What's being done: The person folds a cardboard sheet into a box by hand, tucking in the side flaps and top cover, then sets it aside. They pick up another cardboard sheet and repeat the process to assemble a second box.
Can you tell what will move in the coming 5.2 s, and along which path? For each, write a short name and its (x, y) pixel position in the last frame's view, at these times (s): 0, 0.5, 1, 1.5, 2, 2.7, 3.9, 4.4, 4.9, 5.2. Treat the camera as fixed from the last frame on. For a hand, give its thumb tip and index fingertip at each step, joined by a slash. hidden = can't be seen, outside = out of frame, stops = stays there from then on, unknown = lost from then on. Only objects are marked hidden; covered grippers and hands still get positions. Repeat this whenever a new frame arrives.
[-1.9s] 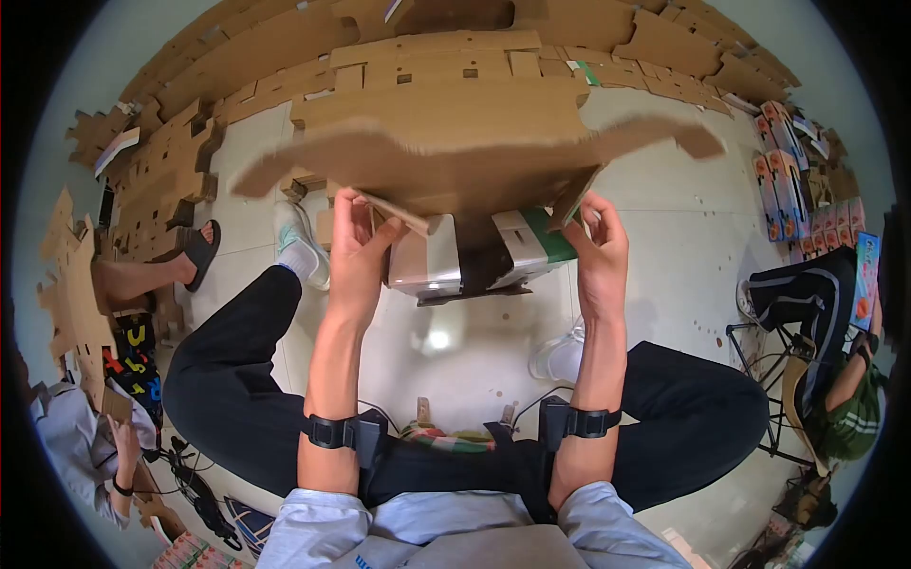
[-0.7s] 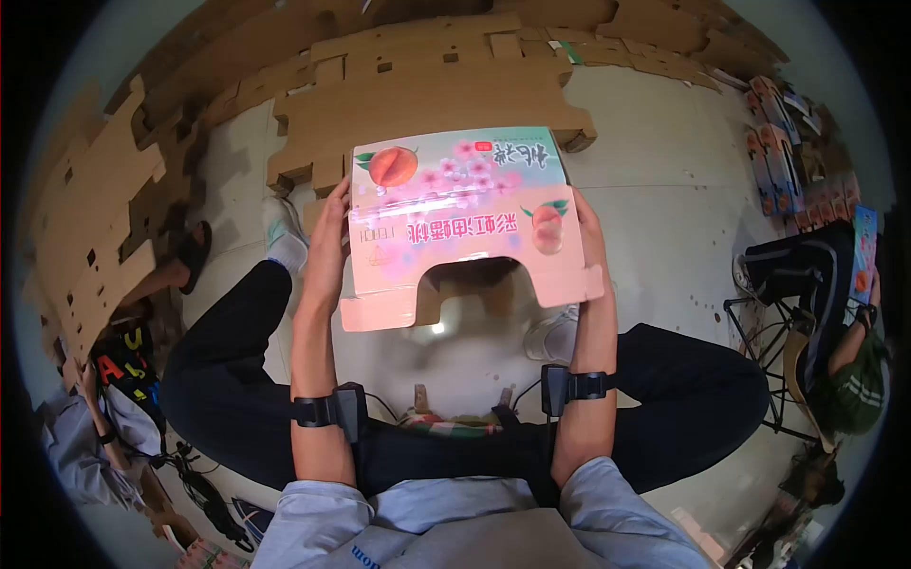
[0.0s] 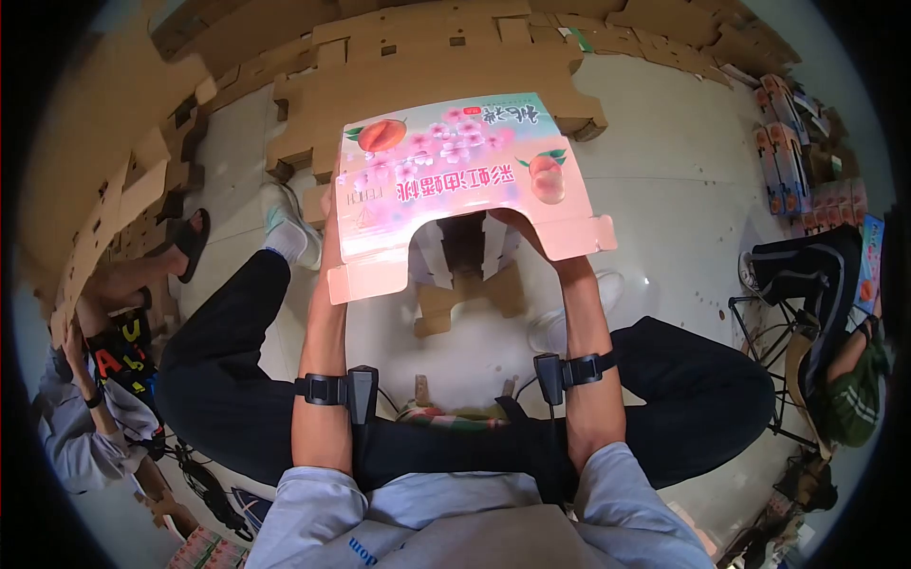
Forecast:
pink and purple printed cardboard peach box: (463, 213) (455, 260) (463, 273) (464, 276) (465, 275) (462, 274) (451, 259) stops
left hand: (389, 219)/(367, 180) (412, 208)/(377, 184) (464, 324)/(471, 298) (464, 371)/(472, 367) (465, 369)/(457, 356) (459, 358)/(448, 352) (453, 322)/(451, 325) (461, 281)/(456, 269) (468, 289)/(478, 270) (469, 284)/(475, 272)
right hand: (512, 205)/(528, 168) (479, 200)/(515, 169) (493, 221)/(520, 196) (493, 231)/(511, 207) (492, 256)/(506, 228) (491, 254)/(507, 228) (476, 268)/(507, 237) (485, 263)/(500, 237) (540, 194)/(555, 193) (519, 219)/(521, 225)

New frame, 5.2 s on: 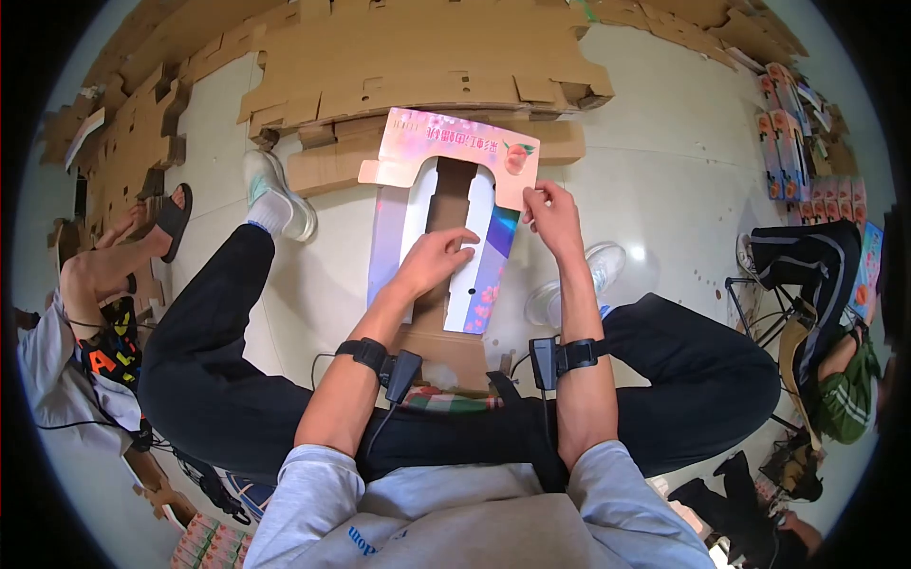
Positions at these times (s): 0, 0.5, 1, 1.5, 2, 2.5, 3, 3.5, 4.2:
pink and purple printed cardboard peach box: (447, 230) (449, 232) (442, 232) (443, 232) (443, 234) (443, 231) (455, 245) (470, 170) (444, 158)
left hand: (468, 255)/(474, 243) (469, 246)/(475, 241) (377, 186)/(374, 173) (386, 194)/(379, 187) (382, 176)/(377, 188) (389, 175)/(377, 180) (386, 174)/(389, 170) (351, 72)/(345, 60) (310, 252)/(315, 217)
right hand: (523, 187)/(523, 194) (524, 186)/(522, 187) (517, 194)/(523, 187) (518, 194)/(523, 189) (517, 197)/(525, 188) (507, 202)/(519, 193) (503, 209)/(518, 192) (555, 95)/(554, 83) (550, 191)/(549, 190)

